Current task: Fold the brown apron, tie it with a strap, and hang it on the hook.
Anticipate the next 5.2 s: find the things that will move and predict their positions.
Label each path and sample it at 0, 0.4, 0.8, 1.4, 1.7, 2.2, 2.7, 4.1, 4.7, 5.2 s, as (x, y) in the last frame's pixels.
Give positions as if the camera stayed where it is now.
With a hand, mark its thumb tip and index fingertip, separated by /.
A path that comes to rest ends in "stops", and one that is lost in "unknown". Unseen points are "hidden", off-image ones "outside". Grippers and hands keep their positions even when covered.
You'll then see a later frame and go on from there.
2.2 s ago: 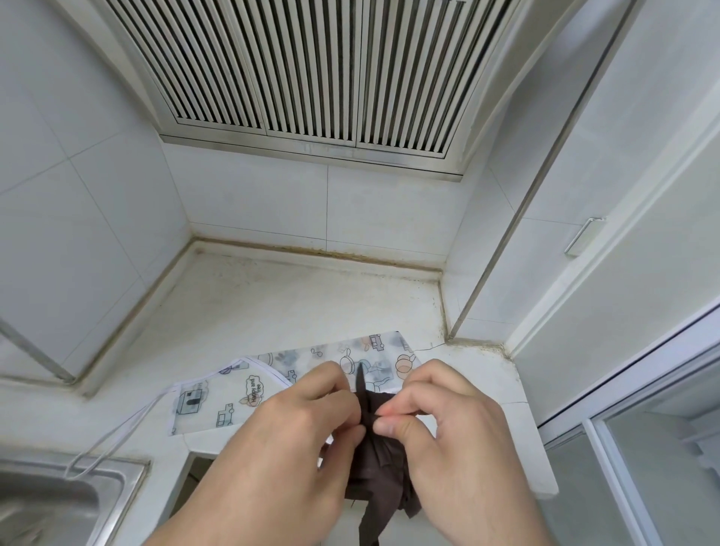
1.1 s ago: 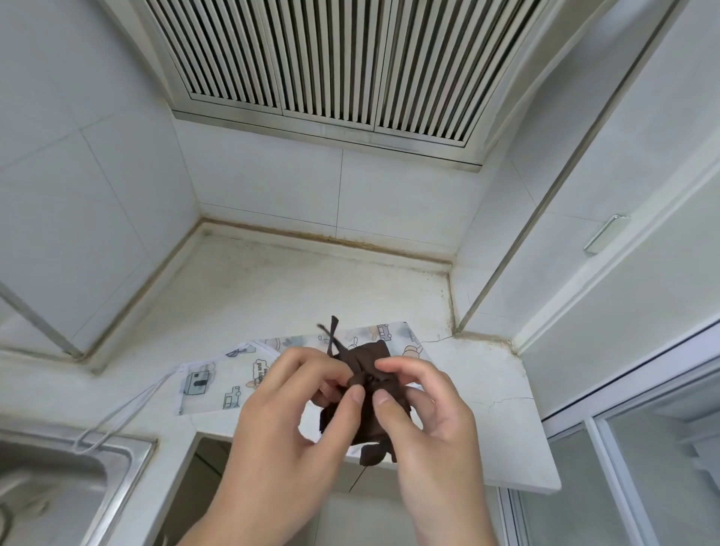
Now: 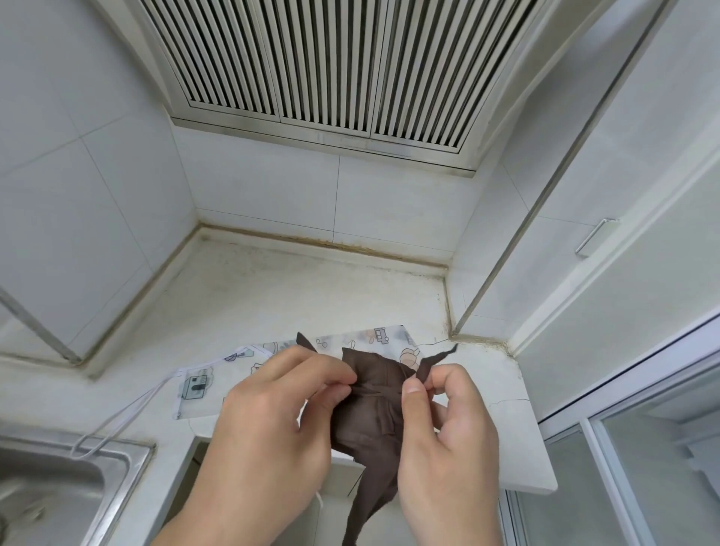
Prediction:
brown apron: (369, 414) (377, 415) (374, 428) (353, 461) (359, 468) (360, 491) (364, 478) (376, 473) (375, 444) (376, 432)
left hand: (332, 388)/(354, 388) (336, 414)/(342, 419) (372, 446)/(380, 450) (376, 400)/(368, 410) (358, 399)/(367, 416) (383, 418)/(373, 441) (380, 410)/(376, 441) (389, 442)/(374, 409) (373, 429)/(383, 407) (349, 413)/(370, 407)
right hand: (410, 378)/(413, 389) (422, 387)/(429, 401) (412, 391)/(421, 405) (382, 408)/(387, 406) (375, 406)/(366, 410) (376, 405)/(368, 404) (388, 432)/(388, 419) (393, 423)/(374, 411) (394, 410)/(377, 397) (389, 410)/(376, 402)

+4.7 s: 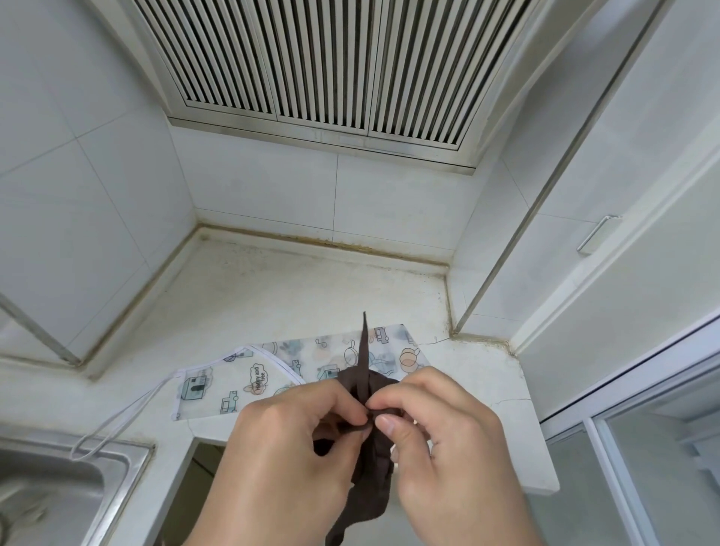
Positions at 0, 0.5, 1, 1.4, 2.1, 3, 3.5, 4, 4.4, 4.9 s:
brown apron: (367, 450) (368, 438) (378, 431) (371, 412) (381, 397) (394, 400) (371, 432) (87, 396) outside hidden
left hand: (365, 434)/(375, 413) (340, 418)/(362, 412) (383, 416)/(369, 415) (385, 404)/(379, 411) (356, 404)/(363, 414) (367, 394)/(364, 405) (395, 371)/(388, 391) (83, 361)/(98, 344) outside unknown
right hand: (387, 415)/(369, 402) (382, 415)/(368, 407) (396, 408)/(378, 418) (389, 398)/(364, 400) (396, 405)/(396, 408) (426, 390)/(429, 401) (398, 373)/(396, 380) (252, 437)/(279, 474) outside unknown

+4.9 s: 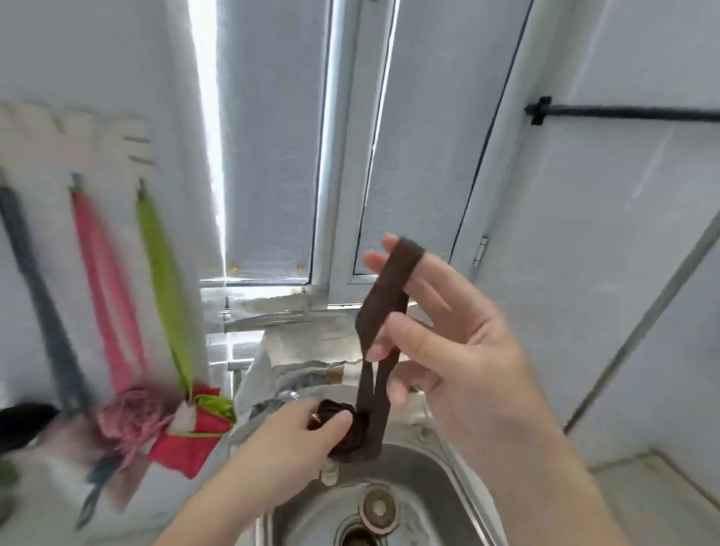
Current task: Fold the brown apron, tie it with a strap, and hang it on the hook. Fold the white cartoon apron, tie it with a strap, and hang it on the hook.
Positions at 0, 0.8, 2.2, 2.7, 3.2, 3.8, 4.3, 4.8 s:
brown apron: (347, 428) (238, 383) hidden (240, 146) (244, 148) (239, 120) (238, 157) hidden
left hand: (350, 394)/(353, 409) (241, 178)/(230, 209) unknown
right hand: (391, 328)/(393, 253) (255, 213)/(225, 179) unknown

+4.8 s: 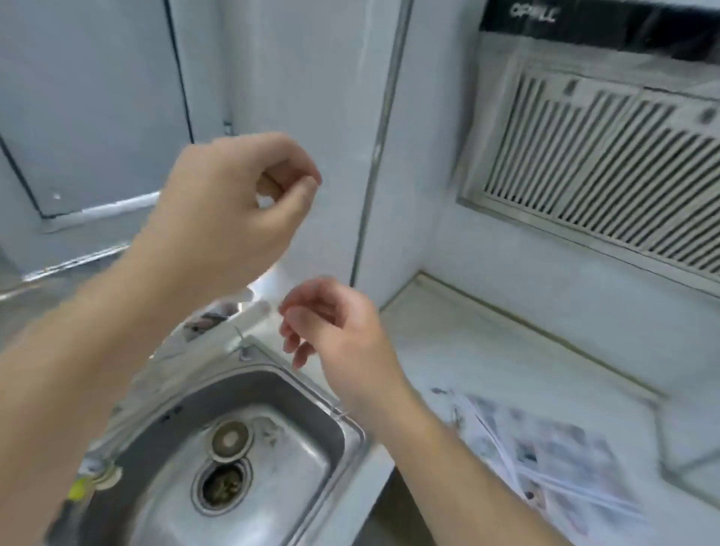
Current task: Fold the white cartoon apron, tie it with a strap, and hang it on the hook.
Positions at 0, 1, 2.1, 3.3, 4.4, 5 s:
white cartoon apron: (542, 462) (565, 421) (641, 411) outside (583, 440) (543, 406)
left hand: (302, 183)/(314, 185) (517, 367)/(530, 368) (718, 366)/(661, 344) (621, 216)/(592, 222) (467, 358)/(456, 363) (448, 301)/(448, 309)
right hand: (294, 317)/(285, 315) (535, 429)/(548, 437) (708, 348)/(707, 361) outside outside outside

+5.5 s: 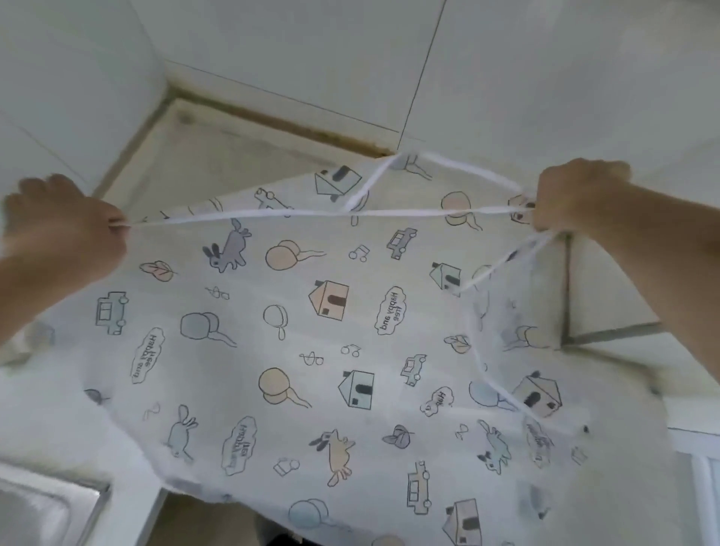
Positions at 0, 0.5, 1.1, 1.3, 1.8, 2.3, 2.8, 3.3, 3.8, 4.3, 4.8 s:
white cartoon apron: (332, 355) (338, 334) (336, 352) (336, 362) (335, 369) (323, 358) (312, 396) (331, 430) (338, 334) (348, 330) (350, 398)
right hand: (554, 215)/(561, 212) (504, 210)/(543, 189) (488, 435)/(525, 396) (418, 538)/(452, 496) outside/(419, 499) outside/(447, 534) outside outside (609, 304)/(600, 316) (470, 355)/(496, 314) (435, 499)/(462, 427)

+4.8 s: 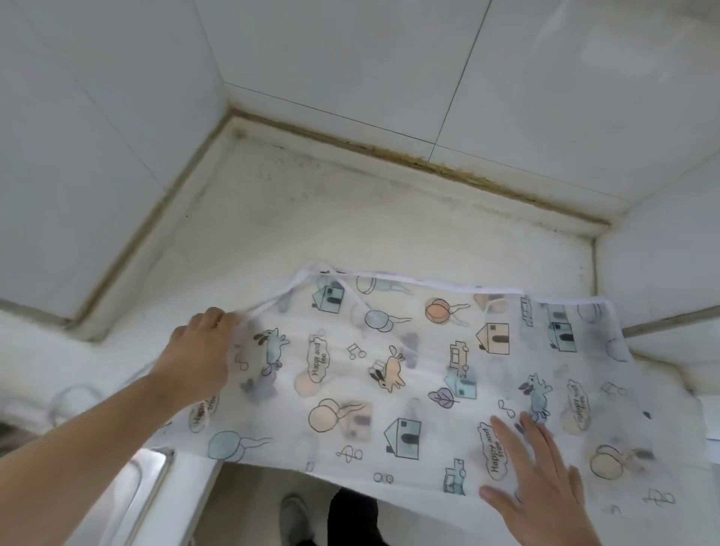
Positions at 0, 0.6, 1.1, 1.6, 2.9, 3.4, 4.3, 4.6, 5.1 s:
white cartoon apron: (388, 383) (383, 390) (391, 386) (393, 372) (381, 373) (380, 369) (397, 380) (376, 375) (375, 364)
left hand: (217, 361)/(233, 323) (105, 285)/(110, 286) (204, 390)/(181, 341) (120, 330)/(125, 312) (312, 375)/(315, 293) (313, 374)/(314, 291) (322, 379)/(318, 297) (289, 366)/(286, 300) (401, 457)/(397, 382)
right hand: (472, 480)/(498, 411) (469, 487)/(494, 415) (474, 488)/(499, 408) (494, 475)/(503, 409) (348, 266)/(372, 273) (374, 237)/(372, 220) (557, 409)/(569, 376) (510, 447)/(526, 408) (557, 492)/(576, 456)

